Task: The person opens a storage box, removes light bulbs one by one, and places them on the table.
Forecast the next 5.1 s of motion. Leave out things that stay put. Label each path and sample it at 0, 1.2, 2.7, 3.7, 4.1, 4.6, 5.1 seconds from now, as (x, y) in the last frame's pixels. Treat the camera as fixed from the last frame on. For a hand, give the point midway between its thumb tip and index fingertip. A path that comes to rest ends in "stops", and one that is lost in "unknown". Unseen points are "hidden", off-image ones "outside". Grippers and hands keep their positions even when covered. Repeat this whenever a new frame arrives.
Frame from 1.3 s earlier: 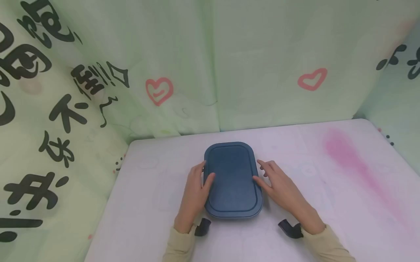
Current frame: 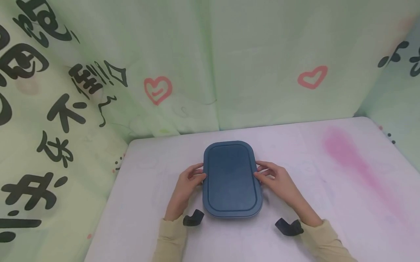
dark blue box lid: (232, 178) (231, 178) (222, 179) (202, 182) (195, 183) (185, 183) (179, 183)
left hand: (210, 168) (209, 168) (200, 169) (182, 172) (176, 174) (168, 174) (162, 175)
right hand: (259, 168) (259, 166) (252, 169) (233, 172) (226, 172) (217, 172) (210, 173)

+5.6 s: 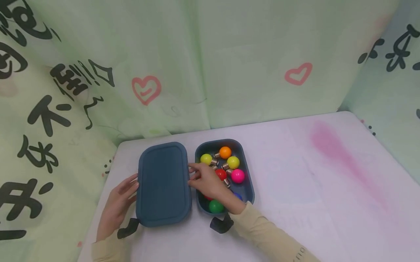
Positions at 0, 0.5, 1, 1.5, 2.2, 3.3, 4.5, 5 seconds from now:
dark blue box lid: (163, 184) (156, 184) (153, 184) (155, 185) stops
left hand: (146, 177) (138, 177) (138, 178) (140, 180) (139, 180) (172, 176) (203, 174) (203, 175)
right hand: (193, 172) (185, 172) (181, 170) (180, 175) (179, 173) (195, 175) (221, 172) (224, 173)

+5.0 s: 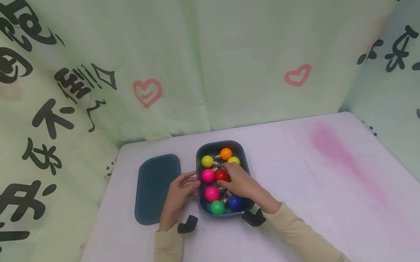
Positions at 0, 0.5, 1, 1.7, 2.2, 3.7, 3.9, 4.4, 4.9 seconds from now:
red light bulb: (221, 175) (220, 178) (219, 179) (220, 171) (228, 163) (251, 147) (252, 148) (253, 149) (253, 151)
right hand: (225, 174) (224, 177) (223, 179) (223, 170) (233, 164) (254, 148) (254, 148) stops

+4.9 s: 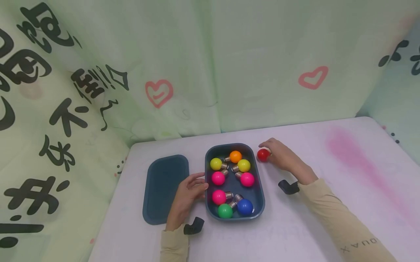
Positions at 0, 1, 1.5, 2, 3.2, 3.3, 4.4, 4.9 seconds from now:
yellow light bulb: (216, 164) (216, 164) (216, 164) (216, 164) (215, 164) (215, 164) (221, 160) (232, 158)
right hand: (267, 152) (251, 155) (237, 159) (226, 162) (220, 162) (221, 162) (226, 161) (237, 160)

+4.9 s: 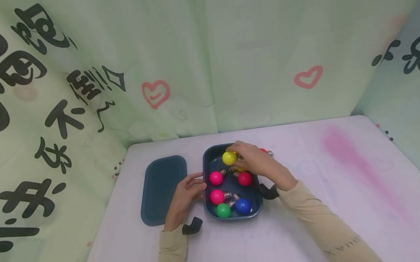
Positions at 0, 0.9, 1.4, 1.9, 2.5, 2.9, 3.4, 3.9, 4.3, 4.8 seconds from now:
yellow light bulb: (230, 158) (250, 158) (259, 159) (263, 162) (265, 165) stops
right hand: (235, 159) (256, 159) (264, 161) (269, 164) (270, 166) (269, 165) (269, 164) (268, 164) (259, 163) (245, 165)

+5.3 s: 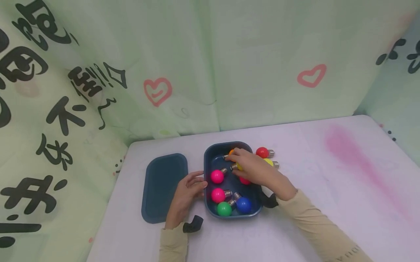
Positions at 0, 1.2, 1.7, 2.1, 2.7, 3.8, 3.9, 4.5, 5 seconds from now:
pink light bulb: (217, 176) (216, 176) (216, 176) (217, 176) (225, 173) (247, 171) (249, 171) (262, 172) (268, 173)
right hand: (234, 167) (221, 173) (221, 174) (222, 175) (231, 173) (253, 173) (256, 173) (267, 173) (275, 175)

